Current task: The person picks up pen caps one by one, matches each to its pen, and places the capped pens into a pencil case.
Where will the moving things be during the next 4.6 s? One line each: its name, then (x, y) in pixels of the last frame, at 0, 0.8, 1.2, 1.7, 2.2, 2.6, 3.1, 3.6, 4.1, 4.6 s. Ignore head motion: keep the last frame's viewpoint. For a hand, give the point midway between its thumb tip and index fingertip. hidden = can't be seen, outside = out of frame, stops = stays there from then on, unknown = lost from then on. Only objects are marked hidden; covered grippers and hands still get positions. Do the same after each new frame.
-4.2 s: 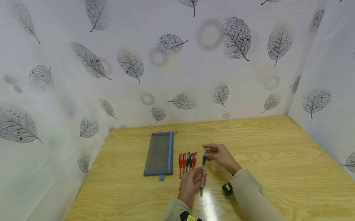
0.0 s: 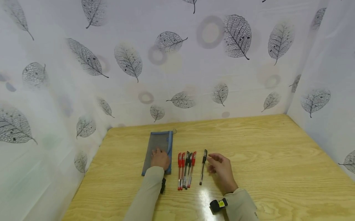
right hand: (208, 157) (207, 157) (207, 157) (207, 158) (204, 160) (204, 161) (204, 161) (204, 163) (205, 159) (205, 156)

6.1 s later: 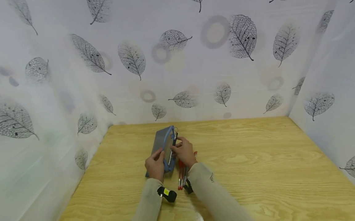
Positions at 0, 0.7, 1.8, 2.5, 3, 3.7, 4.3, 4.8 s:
right hand: (173, 142) (174, 145) (195, 153) (194, 159) (194, 160) (196, 156) (197, 153) (197, 153)

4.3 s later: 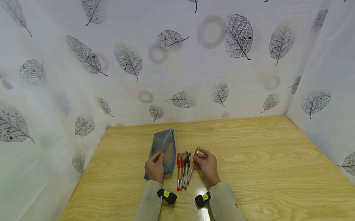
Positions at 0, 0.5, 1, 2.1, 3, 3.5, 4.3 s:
red gel pen: (192, 166) (193, 166) (186, 156) hidden hidden hidden hidden
right hand: (196, 153) (195, 153) (188, 143) (172, 145) (185, 149) (189, 156) (188, 163)

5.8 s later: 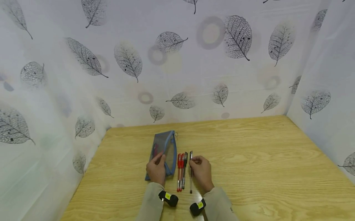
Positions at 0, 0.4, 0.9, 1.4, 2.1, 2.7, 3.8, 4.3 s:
black gel pen: (191, 172) (192, 172) (189, 165) (180, 153) hidden hidden hidden hidden
right hand: (190, 161) (191, 160) (190, 154) (180, 144) (174, 145) (180, 146) (186, 157) (184, 160)

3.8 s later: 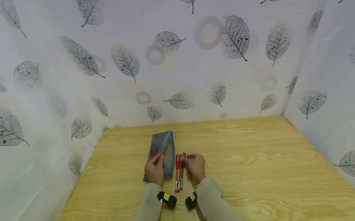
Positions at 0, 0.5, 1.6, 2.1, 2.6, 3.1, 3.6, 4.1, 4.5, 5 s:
black gel pen: (183, 171) (185, 172) (185, 169) (185, 169) (186, 169) (185, 169) (184, 165) (176, 152) (170, 151) hidden
right hand: (184, 157) (182, 160) (184, 158) (184, 156) (186, 157) (185, 157) (184, 153) (176, 141) (171, 144) (172, 144)

